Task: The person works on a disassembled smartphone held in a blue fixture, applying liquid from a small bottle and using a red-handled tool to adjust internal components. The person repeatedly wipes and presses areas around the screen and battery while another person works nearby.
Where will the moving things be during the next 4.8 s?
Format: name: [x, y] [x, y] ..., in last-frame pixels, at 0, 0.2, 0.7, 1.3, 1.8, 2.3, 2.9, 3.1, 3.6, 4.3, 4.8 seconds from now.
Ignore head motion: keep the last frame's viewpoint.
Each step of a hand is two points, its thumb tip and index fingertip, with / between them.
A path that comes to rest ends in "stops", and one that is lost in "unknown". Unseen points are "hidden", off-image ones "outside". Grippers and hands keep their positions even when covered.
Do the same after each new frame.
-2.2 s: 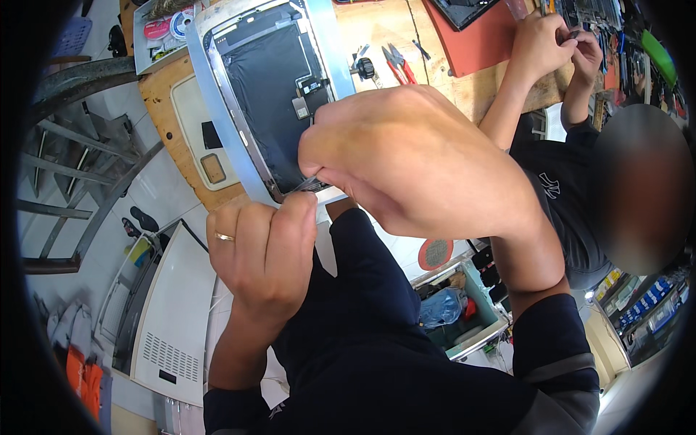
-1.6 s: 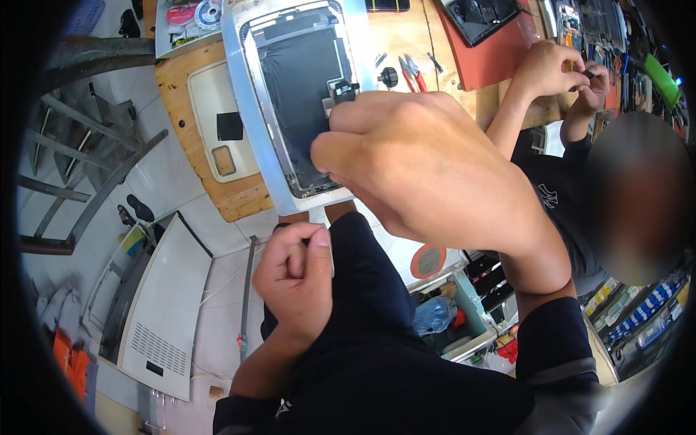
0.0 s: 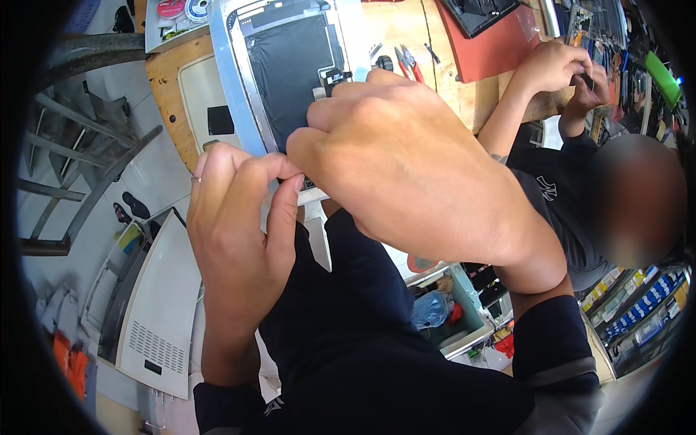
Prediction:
left hand: [289, 182]/[283, 173] [296, 174]/[289, 166] [294, 177]/[286, 172] [267, 185]/[263, 183] [291, 169]/[285, 162] [287, 173]/[282, 164] [292, 169]/[287, 159] [298, 166]/[290, 156] [286, 170]/[279, 153] [276, 174]/[264, 166] [285, 167]/[278, 163]
right hand: [351, 177]/[339, 163] [349, 170]/[336, 151] [346, 172]/[332, 156] [341, 171]/[337, 154] [330, 160]/[344, 155] [335, 168]/[338, 162] [338, 172]/[343, 161] [334, 168]/[343, 157] [330, 172]/[343, 158] [337, 162]/[334, 159] [373, 157]/[352, 145]

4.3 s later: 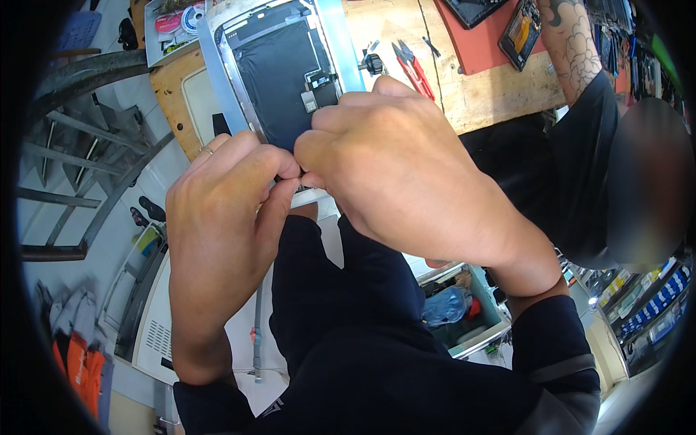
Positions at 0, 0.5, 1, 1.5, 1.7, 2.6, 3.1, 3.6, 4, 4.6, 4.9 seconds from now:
flat metal blade tool: hidden hidden hidden hidden hidden hidden [395, 97] [376, 100] [456, 126] [365, 104] [368, 133]
small clear plastic sheet: hidden [323, 172] [325, 170] [315, 176] [322, 173] [343, 155] [440, 68] hidden hidden hidden hidden
left hand: [280, 184]/[266, 178] [287, 178]/[279, 175] [303, 190]/[301, 179] [305, 209]/[308, 190] [303, 199]/[303, 186] [313, 197]/[305, 190] [308, 189]/[305, 189] [309, 202]/[307, 196] stops
right hand: [338, 171]/[334, 168] [374, 164]/[351, 154] [362, 156]/[355, 147] [354, 169]/[342, 155] [357, 170]/[350, 153] [371, 143]/[364, 133] [458, 79]/[459, 64] [389, 117]/[397, 114] [419, 148]/[425, 138] [340, 155]/[350, 150] [346, 175]/[353, 168]

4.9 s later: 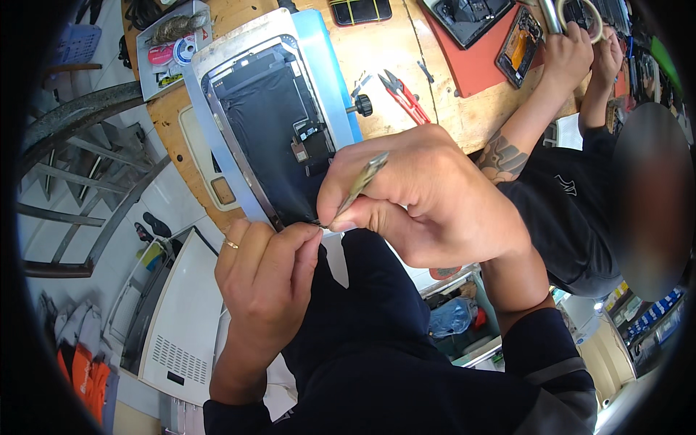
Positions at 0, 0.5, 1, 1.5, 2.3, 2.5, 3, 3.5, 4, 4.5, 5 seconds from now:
flat metal blade tool: [358, 188] [328, 158] [319, 173] [284, 181] [454, 46] [436, 43] stops
left hand: [312, 235]/[307, 231] [317, 233]/[307, 229] [317, 229]/[305, 225] [312, 226]/[306, 221] [302, 231]/[295, 230] [298, 235]/[293, 233] [301, 235]/[301, 227] [304, 236]/[302, 226] [310, 238]/[312, 221] [305, 228]/[309, 223] [305, 237]/[301, 228]
right hand: [341, 217]/[347, 211] [332, 192]/[344, 188] [338, 190]/[337, 191] [326, 201]/[330, 189] [445, 81]/[449, 79] [409, 75]/[408, 63] [395, 90]/[393, 74] [396, 103]/[388, 76] [413, 92]/[409, 63] [398, 94]/[404, 63] [403, 101]/[407, 94]

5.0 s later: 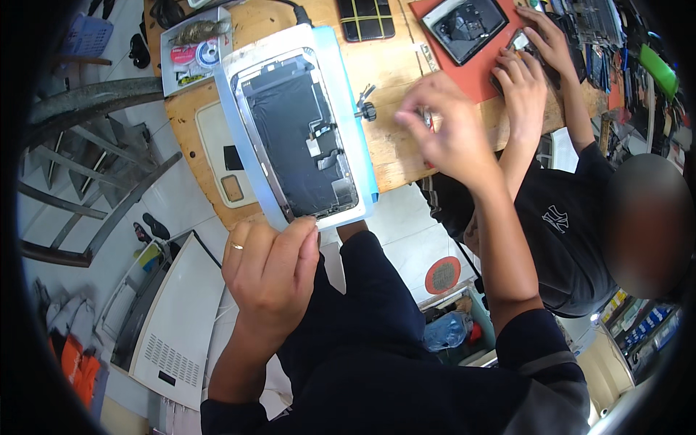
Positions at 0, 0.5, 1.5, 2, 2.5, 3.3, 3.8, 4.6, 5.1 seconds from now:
red-handled snips: [427, 122] [427, 122] [427, 122] [427, 122] [427, 122] [427, 122] [432, 135] [403, 157] [399, 131]
small clear plastic sheet: hidden [327, 199] [309, 207] [316, 209] [318, 203] hidden hidden hidden hidden
left hand: [309, 233]/[306, 223] [320, 225]/[306, 222] [335, 254]/[334, 247] [340, 234]/[346, 227] [298, 230]/[281, 216] [278, 214]/[270, 212] [282, 115]/[291, 96] [358, 134]/[359, 134] [391, 207]/[390, 204]
right hand: [402, 113]/[406, 107] [354, 187]/[355, 184] [351, 194]/[335, 185] [347, 195]/[338, 186] [348, 198]/[329, 180] [306, 210]/[305, 196] [423, 142]/[434, 124] [411, 156]/[386, 147] [414, 135]/[386, 133]

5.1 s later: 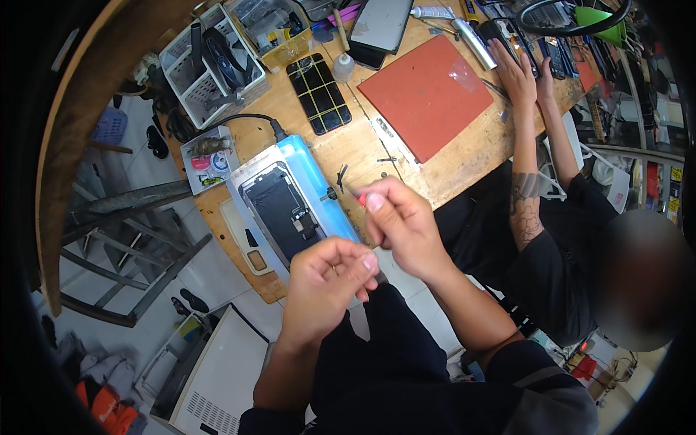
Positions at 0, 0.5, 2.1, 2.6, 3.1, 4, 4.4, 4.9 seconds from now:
red-handled snips: [360, 199] [389, 163] stops
left hand: [365, 257]/[366, 255] [327, 256]/[297, 227] [319, 277]/[313, 277] [318, 275]/[313, 274] [322, 282]/[317, 278] [324, 282]/[318, 276] [321, 282]/[313, 277] [317, 275]/[311, 275]
right hand: [371, 199]/[354, 202] [424, 158]/[422, 144] [333, 250]/[324, 247] [332, 250]/[325, 246] [335, 258]/[329, 253] [329, 255]/[327, 251] stops

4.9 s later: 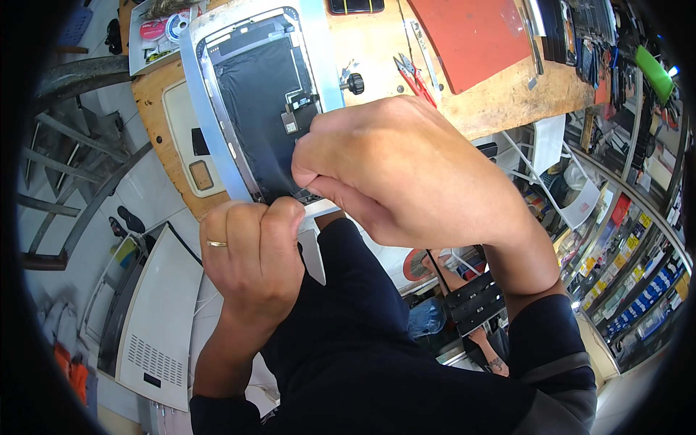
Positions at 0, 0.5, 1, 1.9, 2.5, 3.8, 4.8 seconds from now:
left hand: [291, 208]/[285, 208] [290, 208]/[283, 206] [292, 207]/[285, 209] [308, 237]/[303, 233] [321, 222]/[322, 212] [310, 238]/[305, 234] [303, 231]/[305, 234]
right hand: [325, 182]/[325, 171] [334, 192]/[330, 176] [313, 177]/[317, 168] [326, 200]/[320, 188] [341, 188]/[324, 176] [320, 195]/[309, 182] [319, 205]/[311, 182]

